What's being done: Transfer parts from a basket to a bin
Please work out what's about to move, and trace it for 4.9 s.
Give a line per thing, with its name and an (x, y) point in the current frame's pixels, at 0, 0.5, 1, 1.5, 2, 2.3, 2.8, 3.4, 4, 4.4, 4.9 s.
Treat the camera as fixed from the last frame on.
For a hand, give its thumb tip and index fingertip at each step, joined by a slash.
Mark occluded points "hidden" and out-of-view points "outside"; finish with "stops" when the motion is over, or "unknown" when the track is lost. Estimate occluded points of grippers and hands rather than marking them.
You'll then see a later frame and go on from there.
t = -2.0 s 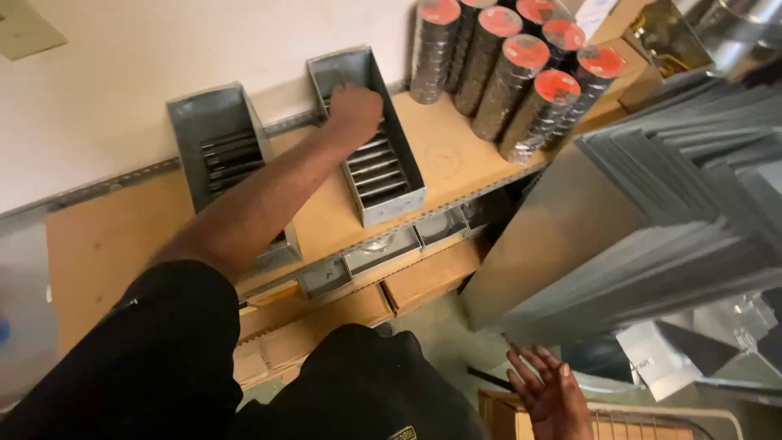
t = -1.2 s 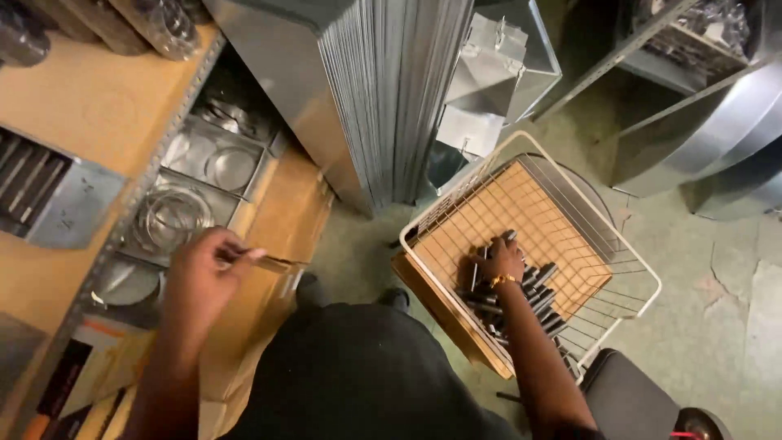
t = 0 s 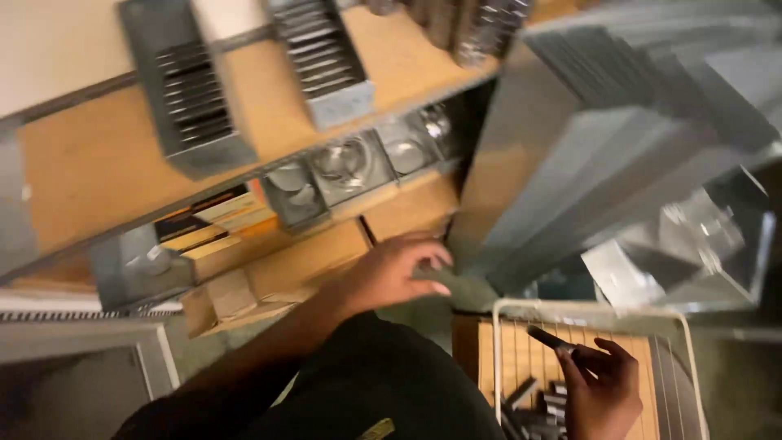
short dark threaded metal pipe: (565, 346) (375, 223) (204, 106) hidden hidden hidden hidden hidden hidden hidden hidden
short dark threaded metal pipe: hidden hidden hidden hidden hidden hidden (546, 366) (404, 240) (130, 88) (213, 110) hidden
left hand: (448, 295)/(449, 268) (354, 232)/(361, 208) (201, 119)/(194, 109) (210, 131)/(204, 97) (280, 116)/(287, 112) (372, 218)/(382, 209) (391, 253)/(398, 243) (393, 256)/(401, 231) (145, 102)/(131, 97) (203, 126)/(195, 121) (210, 105)/(185, 92)
right hand: (560, 348)/(596, 343) (387, 243)/(406, 201) (372, 202)/(384, 186) (403, 206)/(412, 195) (561, 340)/(566, 355) (527, 380)/(531, 392) (537, 366)/(552, 378) (404, 253)/(406, 240) (346, 209)/(352, 182) (372, 174)/(383, 163) (387, 191)/(396, 178)

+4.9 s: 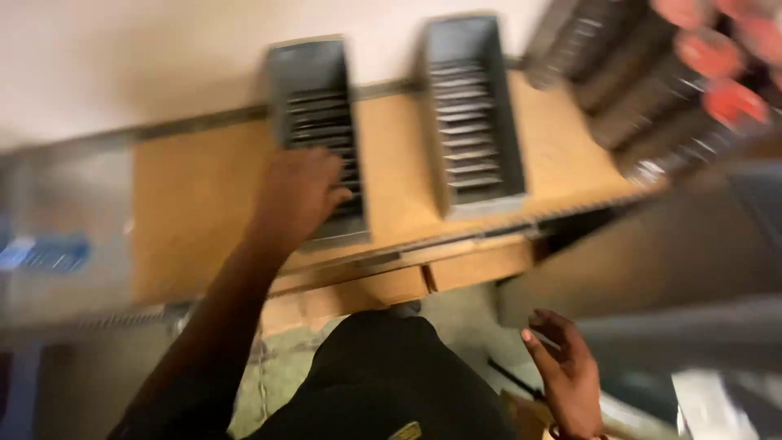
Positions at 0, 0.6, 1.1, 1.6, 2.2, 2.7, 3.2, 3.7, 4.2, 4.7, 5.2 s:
short dark threaded metal pipe: outside outside outside outside outside (479, 111) hidden hidden hidden hidden hidden
short dark threaded metal pipe: hidden hidden hidden hidden hidden hidden hidden hidden hidden outside (596, 432)
left hand: (350, 198)/(329, 183) outside outside outside outside (453, 135)/(452, 117) (454, 110)/(454, 106) (528, 199)/(514, 202) (598, 438)/(607, 426) outside (585, 439)/(614, 420)
right hand: (528, 337)/(535, 316) outside outside outside outside (552, 362)/(561, 345) (573, 352)/(577, 340) outside outside outside outside/(604, 373)

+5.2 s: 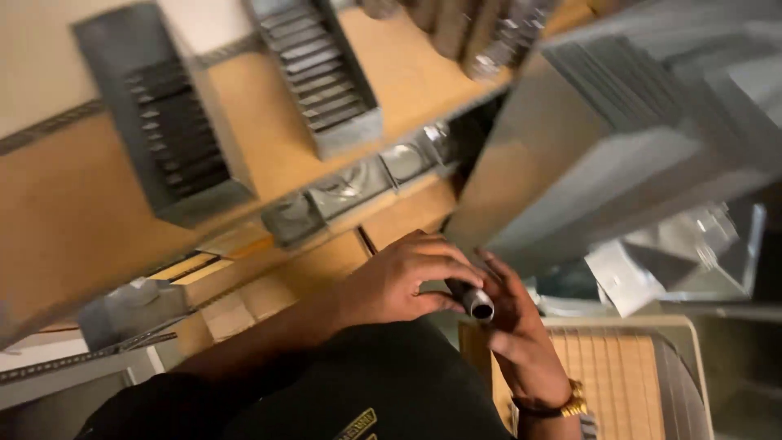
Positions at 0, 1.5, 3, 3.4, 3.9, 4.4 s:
short dark threaded metal pipe: hidden hidden (450, 272) (331, 36) hidden hidden
left hand: (466, 310)/(481, 283) (443, 236)/(433, 228) (440, 290)/(446, 262) (325, 55)/(314, 47) (326, 78)/(321, 70) (408, 188)/(391, 183)
right hand: (490, 339)/(479, 254) (536, 383)/(557, 390) (500, 323)/(469, 272) (478, 275)/(466, 257) (517, 303)/(512, 289) (549, 376)/(577, 384)

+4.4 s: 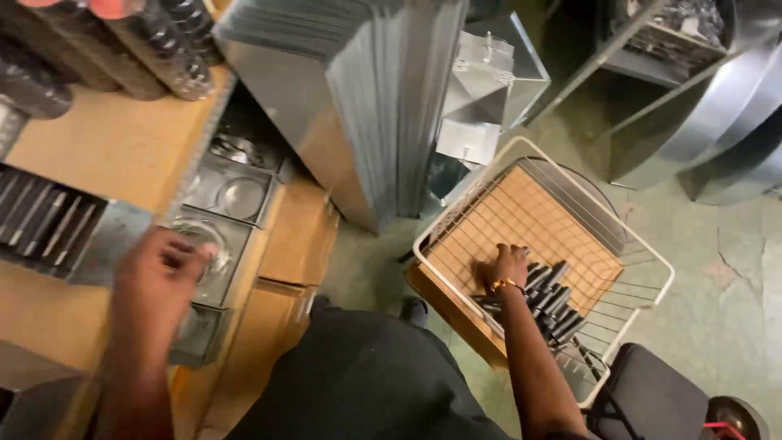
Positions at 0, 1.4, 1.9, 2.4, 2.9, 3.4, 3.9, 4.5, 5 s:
short dark threaded metal pipe: (520, 253) (335, 289) (18, 193) hidden hidden hidden hidden hidden hidden
short dark threaded metal pipe: hidden hidden hidden hidden (481, 265) (480, 260) (366, 240) outside hidden
left hand: (213, 249)/(193, 259) (338, 302)/(331, 276) (29, 213)/(17, 218) (38, 209)/(58, 213) (178, 223)/(155, 241) (256, 259)/(238, 265) (319, 307)/(303, 266) outside outside
right hand: (478, 261)/(499, 248) (354, 300)/(322, 247) (356, 253)/(344, 237) (445, 223)/(444, 228) (474, 268)/(492, 266) (473, 262)/(486, 262) (375, 246)/(377, 230) (185, 299)/(157, 252) (265, 210)/(266, 200)

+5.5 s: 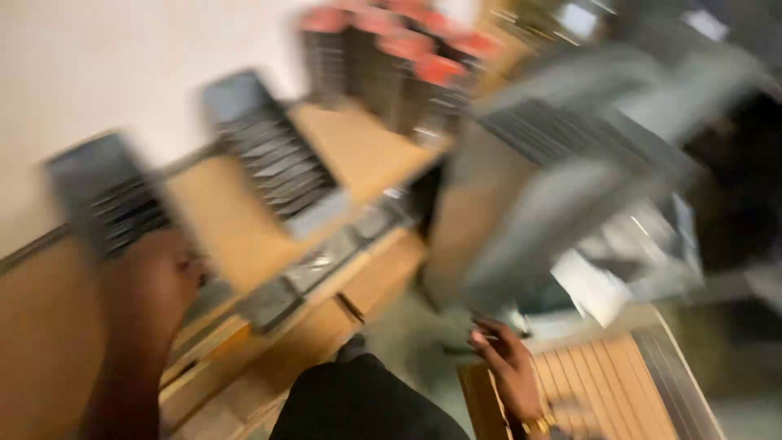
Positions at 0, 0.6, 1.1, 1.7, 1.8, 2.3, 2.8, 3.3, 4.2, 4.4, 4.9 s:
short dark threaded metal pipe: hidden (599, 425) (578, 411) (611, 422) (618, 426) (488, 378) (252, 192) (291, 184) hidden hidden hidden
left hand: (202, 264)/(188, 270) (550, 438)/(545, 426) (571, 420)/(562, 398) (600, 430)/(591, 418) (603, 432)/(602, 415) (485, 386)/(482, 366) (266, 207)/(259, 201) (291, 204)/(281, 202) (293, 186)/(286, 188) (414, 293)/(404, 291) (543, 434)/(542, 424)
right hand: (476, 336)/(473, 319) outside outside outside outside outside (506, 379)/(511, 373) (474, 329)/(474, 332) (531, 414)/(535, 413) outside outside

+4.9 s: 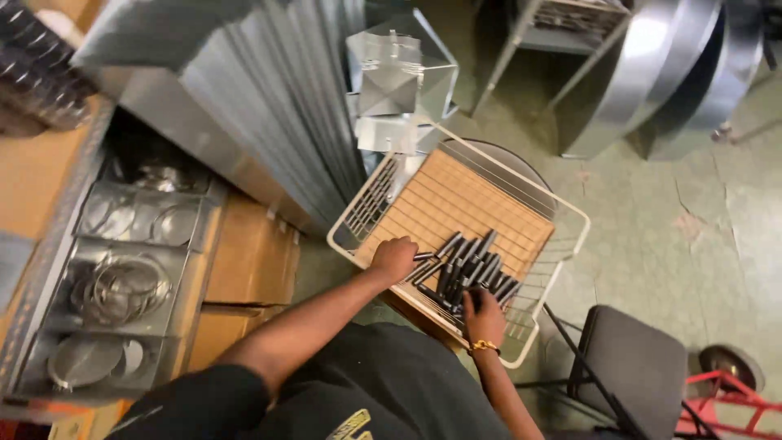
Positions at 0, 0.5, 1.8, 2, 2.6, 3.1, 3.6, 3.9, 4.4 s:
short dark threaded metal pipe: (422, 257) (423, 257) outside outside hidden hidden hidden hidden hidden
left hand: (414, 265)/(411, 259) (417, 256)/(415, 259) outside outside outside outside (32, 340)/(25, 351) (308, 301)/(301, 306) (415, 278)/(412, 276)
right hand: (463, 293)/(471, 292) (464, 293)/(474, 299) (263, 279)/(270, 266) (246, 283)/(255, 269) (261, 267)/(272, 252) (268, 272)/(276, 258) (359, 281)/(367, 270) (436, 297)/(447, 304) (450, 298)/(459, 302)

